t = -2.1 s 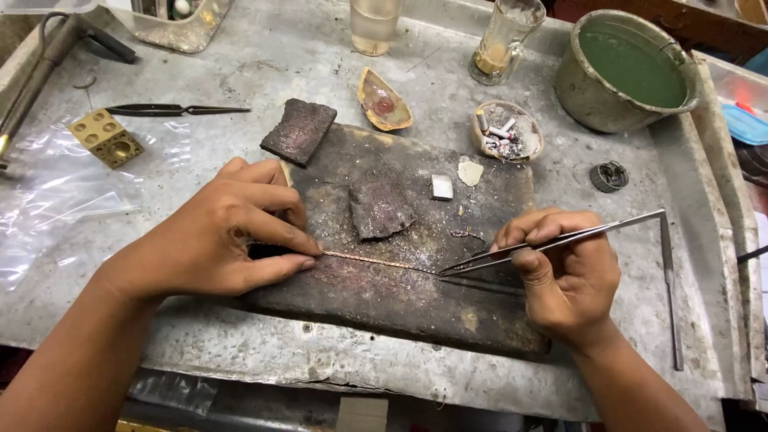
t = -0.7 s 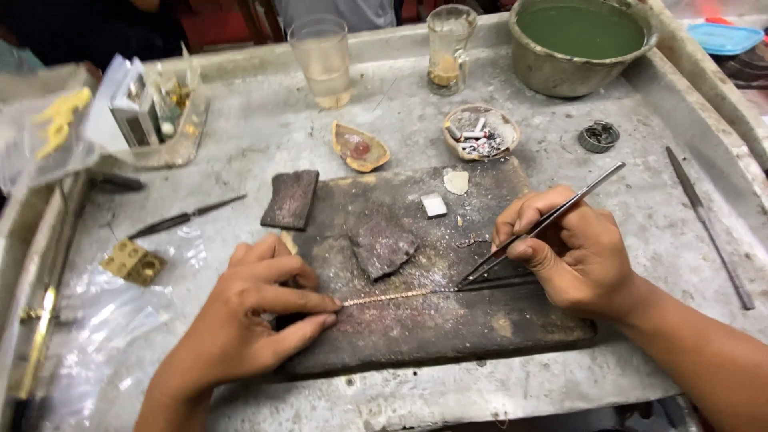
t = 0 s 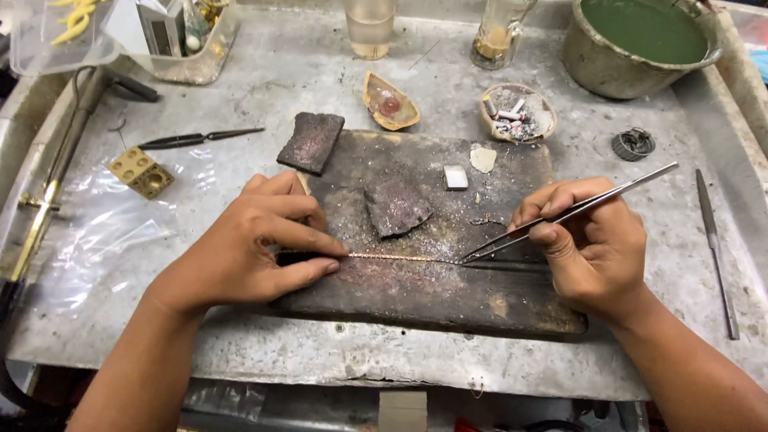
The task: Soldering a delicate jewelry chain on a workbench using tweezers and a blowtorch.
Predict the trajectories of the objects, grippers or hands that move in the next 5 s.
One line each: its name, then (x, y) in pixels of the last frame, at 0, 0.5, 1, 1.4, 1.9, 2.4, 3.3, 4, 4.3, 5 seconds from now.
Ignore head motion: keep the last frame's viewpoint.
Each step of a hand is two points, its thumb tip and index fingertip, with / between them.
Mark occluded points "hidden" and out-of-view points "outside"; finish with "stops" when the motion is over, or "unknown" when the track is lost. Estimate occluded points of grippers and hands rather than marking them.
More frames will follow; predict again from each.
long steel tweezers: (569, 212) (566, 212) (565, 210) (566, 210) (556, 209) (555, 213) (554, 209) stops
left hand: (340, 270)/(350, 260) (337, 273)/(342, 265) (338, 273)/(342, 264) (338, 261)/(342, 255) (340, 256)/(347, 250) (340, 256)/(347, 248) (340, 259)/(350, 248) (340, 257)/(349, 242) (339, 258)/(346, 252) (337, 259)/(345, 255)

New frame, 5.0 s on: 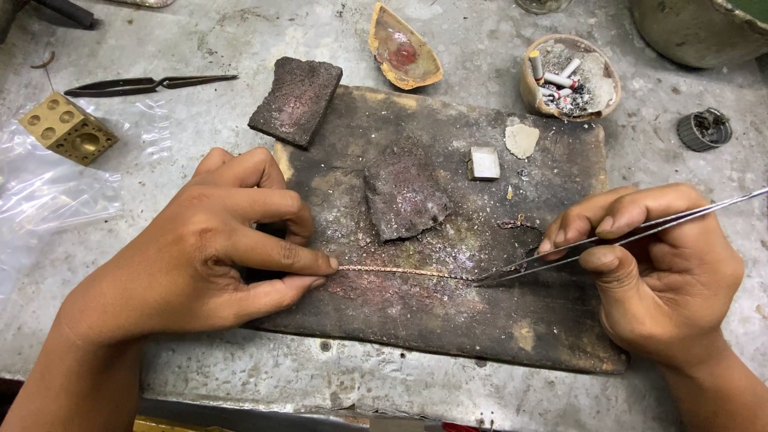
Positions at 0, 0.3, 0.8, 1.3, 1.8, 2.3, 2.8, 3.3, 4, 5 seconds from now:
long steel tweezers: (624, 236) (625, 237) (621, 235) (619, 233) (623, 231) (749, 215) outside hidden hidden outside
thin jewelry chain: (402, 270) (403, 270) (404, 271) (402, 270) (401, 271) (375, 258) stops
brass blowtorch with hose: (62, 11) (62, 11) (62, 11) (62, 11) (62, 11) (62, 11) outside outside hidden (138, 169)
red lighter: (458, 427) (458, 427) (458, 427) (458, 427) (458, 427) (458, 427) (458, 427) (458, 427) hidden (588, 389)
left hand: (323, 286)/(335, 278) (323, 284)/(335, 280) (324, 286)/(335, 278) (324, 282)/(335, 274) (324, 284)/(335, 272) (171, 176)/(185, 230) outside outside unknown
right hand: (595, 247)/(619, 230) (594, 247)/(621, 229) (596, 249)/(622, 228) (597, 247)/(621, 227) (606, 249)/(630, 225) outside outside outside outside/(478, 428) outside/(561, 400)

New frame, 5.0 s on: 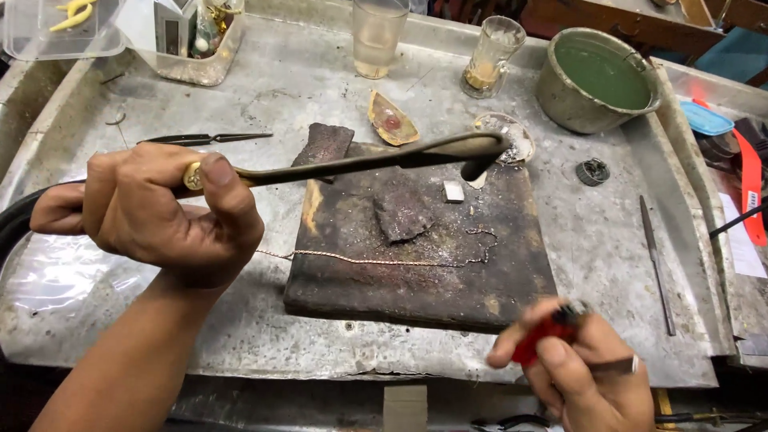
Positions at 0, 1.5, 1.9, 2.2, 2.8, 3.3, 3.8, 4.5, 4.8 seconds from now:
long steel tweezers: (606, 368) (550, 306) (602, 314) (604, 243) (531, 153) (503, 179) (499, 182) stops
brass blowtorch with hose: (282, 176) (289, 186) (284, 187) (278, 168) (267, 158) (280, 169) (275, 182) stops
red lighter: (546, 334) (518, 269) (562, 263) (573, 256) hidden hidden hidden hidden hidden
left hand: (197, 161)/(197, 186) (207, 165)/(204, 189) (202, 167)/(200, 192) (196, 155)/(201, 171) (178, 131)/(185, 152) (202, 142)/(200, 151) (192, 149)/(192, 155) stops
right hand: (549, 345)/(527, 319) (524, 265)/(511, 226) (570, 277)/(569, 224) (576, 242)/(590, 237) (519, 156)/(505, 151) (507, 176)/(501, 173) (498, 180)/(493, 177) stops

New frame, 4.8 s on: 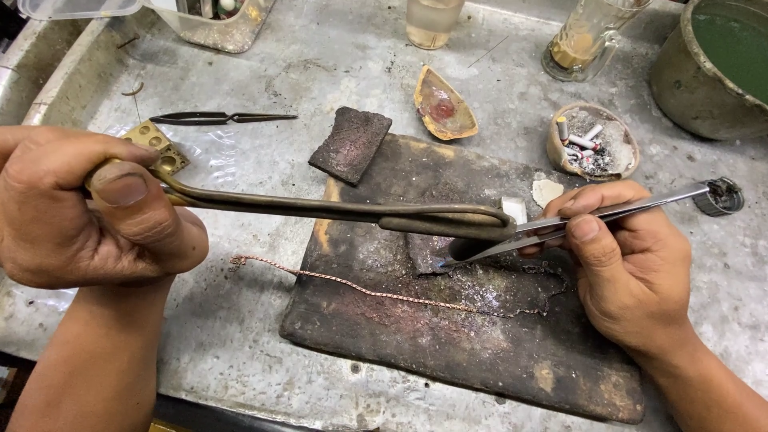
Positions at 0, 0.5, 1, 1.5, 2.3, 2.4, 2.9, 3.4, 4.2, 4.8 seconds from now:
long steel tweezers: (578, 224) (580, 222) (583, 222) (693, 199) (680, 204) (676, 204) (670, 204) (679, 202) (623, 220) (617, 222)
brass blowtorch with hose: (252, 204) (250, 204) (251, 201) (262, 184) (259, 176) (259, 177) (260, 177) (263, 177) (317, 244) (313, 243)
left hand: (120, 167)/(145, 157) (124, 159)/(147, 150) (124, 163)/(151, 153) (143, 147)/(165, 144) (140, 147)/(166, 152) (138, 146)/(164, 152) (144, 148)/(166, 151) (149, 149)/(174, 150) (246, 214)/(237, 195) (241, 200)/(237, 188)
right hand: (579, 221)/(572, 214) (582, 218)/(572, 212) (583, 218)/(575, 212) (694, 193)/(673, 185) (678, 195)/(663, 192) (677, 193)/(659, 190) (665, 197)/(648, 194) (678, 196)/(663, 193) (618, 214)/(600, 222) (612, 217)/(597, 221)

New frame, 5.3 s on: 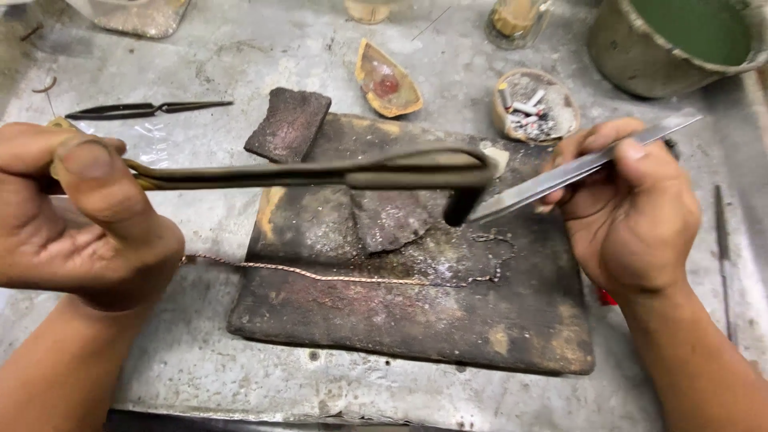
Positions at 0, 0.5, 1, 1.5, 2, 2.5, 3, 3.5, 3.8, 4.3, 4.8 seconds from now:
long steel tweezers: (582, 168) (688, 225) (590, 250) outside (672, 270) outside (556, 199) (557, 194) (537, 207) (546, 195) (538, 199)
brass blowtorch with hose: (210, 178) (158, 159) (139, 171) (154, 215) (188, 200) (148, 139) (178, 152) (203, 160) (220, 187) (217, 158) (229, 197)
red lighter: (606, 295) (606, 295) (594, 291) (556, 419) (626, 292) (649, 319) hidden hidden hidden hidden hidden
left hand: (74, 143)/(102, 168) (33, 132)/(48, 150) (3, 160)/(28, 202) outside/(31, 240) (37, 173)/(69, 221) outside (4, 124)/(51, 142) (62, 133)/(104, 145) (98, 155)/(126, 155) (86, 135)/(120, 134) (105, 172)/(135, 155)
right hand: (623, 153)/(597, 151) (662, 214)/(627, 204) (582, 290)/(597, 285) (557, 384)/(538, 316) (618, 284)/(620, 250) outside (584, 178)/(583, 176) (554, 192)/(554, 150) (545, 192)/(552, 166) (555, 183)/(563, 170) (544, 188)/(558, 175)

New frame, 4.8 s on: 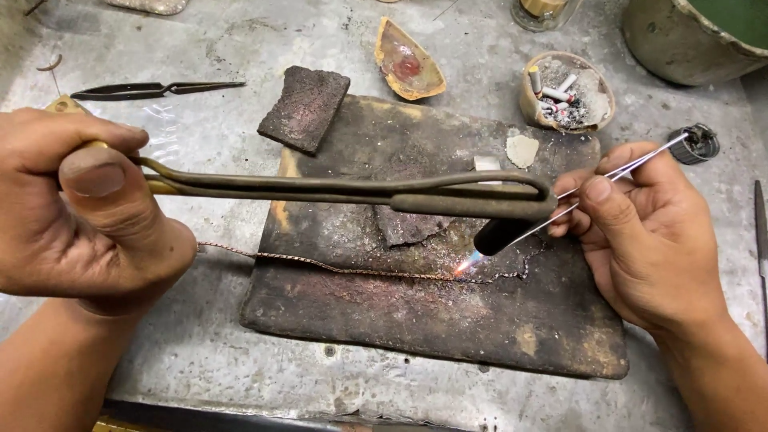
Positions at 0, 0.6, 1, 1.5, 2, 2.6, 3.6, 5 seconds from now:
long steel tweezers: (582, 198) (588, 192) (601, 202) (590, 203) (588, 199) (586, 203) stops
brass blowtorch with hose: (240, 187) (213, 142) (223, 145) (241, 199) (241, 213) (240, 209) (223, 189) (223, 183)
left hand: (98, 156)/(136, 138) (55, 110)/(104, 112) (65, 107)/(115, 120) (90, 173)/(129, 150) (112, 173)/(130, 149) (110, 176)/(128, 148) (50, 163)/(109, 139) (57, 159)/(113, 136)
right hand: (590, 185)/(606, 171) (644, 179)/(624, 172) (617, 183)/(638, 162) (598, 189)/(613, 169) (594, 191)/(605, 178) (595, 189)/(606, 177) stops

